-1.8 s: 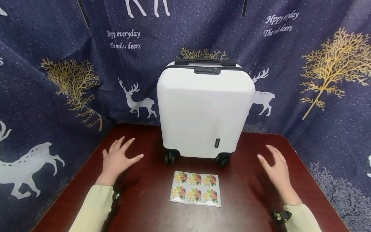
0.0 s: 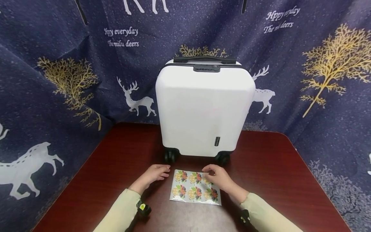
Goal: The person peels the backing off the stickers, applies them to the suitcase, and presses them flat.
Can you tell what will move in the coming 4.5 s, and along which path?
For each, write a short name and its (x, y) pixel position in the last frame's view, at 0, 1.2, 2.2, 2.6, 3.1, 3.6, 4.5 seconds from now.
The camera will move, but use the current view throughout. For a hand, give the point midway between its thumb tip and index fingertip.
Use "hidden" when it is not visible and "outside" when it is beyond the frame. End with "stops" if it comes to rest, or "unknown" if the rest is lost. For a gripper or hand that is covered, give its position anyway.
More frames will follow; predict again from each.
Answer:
left hand: (168, 169) (172, 167) (177, 172) stops
right hand: (203, 174) (189, 177) (186, 172) (183, 170) (180, 171) stops

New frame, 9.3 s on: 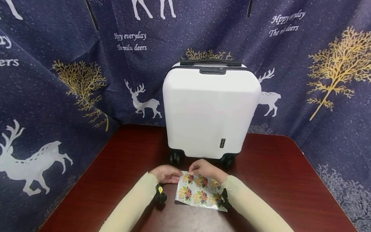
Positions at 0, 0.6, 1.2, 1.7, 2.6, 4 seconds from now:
yellow and red floral sticker: (188, 179) (189, 179) (191, 179) (192, 179) (194, 179) (193, 158)
right hand: (190, 175) (191, 175) (193, 176) (195, 175) (196, 176) (197, 154)

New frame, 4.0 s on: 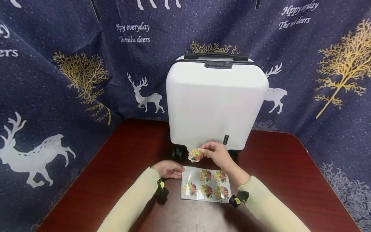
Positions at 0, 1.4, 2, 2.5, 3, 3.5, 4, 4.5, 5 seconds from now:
yellow and red floral sticker: (195, 155) (188, 114) (186, 107) (185, 106) (185, 104) stops
right hand: (199, 151) (195, 111) (192, 105) (191, 104) (191, 102) stops

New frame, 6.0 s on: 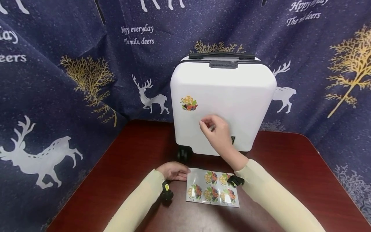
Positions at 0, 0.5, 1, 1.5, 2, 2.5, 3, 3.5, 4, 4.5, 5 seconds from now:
left hand: (190, 173) (189, 173) (189, 173) (189, 173) (190, 173) (190, 172) (190, 172) (198, 170) (203, 175) stops
right hand: (199, 122) (206, 141) (205, 163) (209, 170) (210, 171) (207, 172) (209, 173) (209, 173) (209, 173) (208, 173) (206, 172)

